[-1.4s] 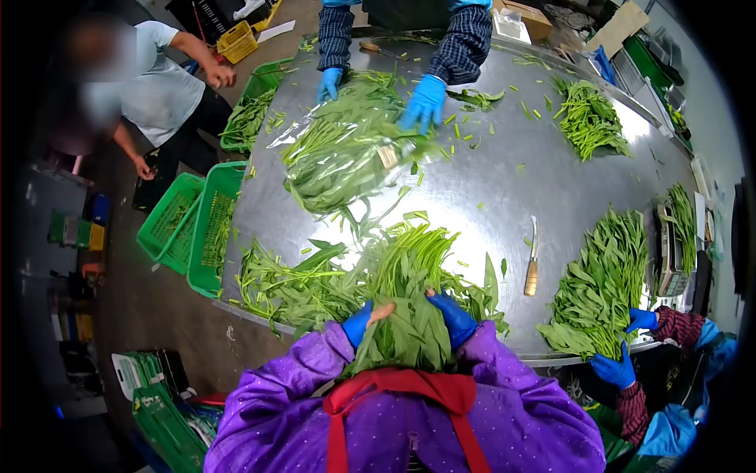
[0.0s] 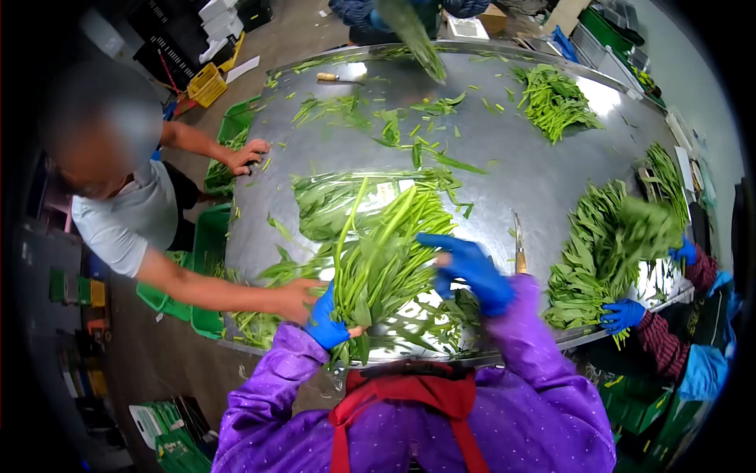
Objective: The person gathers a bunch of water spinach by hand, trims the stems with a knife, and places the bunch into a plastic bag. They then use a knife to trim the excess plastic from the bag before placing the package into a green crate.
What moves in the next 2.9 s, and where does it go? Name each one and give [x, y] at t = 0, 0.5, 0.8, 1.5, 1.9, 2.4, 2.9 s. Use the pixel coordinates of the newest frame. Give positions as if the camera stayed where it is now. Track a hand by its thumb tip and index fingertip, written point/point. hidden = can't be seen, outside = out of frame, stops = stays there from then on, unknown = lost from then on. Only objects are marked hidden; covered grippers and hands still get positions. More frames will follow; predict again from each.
bunch of water spinach: [384, 263] [377, 284] [368, 278] [370, 287] [392, 318] [389, 334] [381, 346]
left hand: [366, 329]/[353, 278] [354, 342]/[347, 286] [347, 340]/[337, 288] [345, 333]/[342, 282] [349, 359]/[358, 303] [337, 375]/[356, 344] [343, 378]/[362, 345]
right hand: [440, 255]/[426, 250] [439, 256]/[447, 273] [444, 253]/[433, 250] [386, 262]/[387, 226] [419, 272]/[418, 266] [465, 261]/[460, 257] [399, 312]/[395, 303]

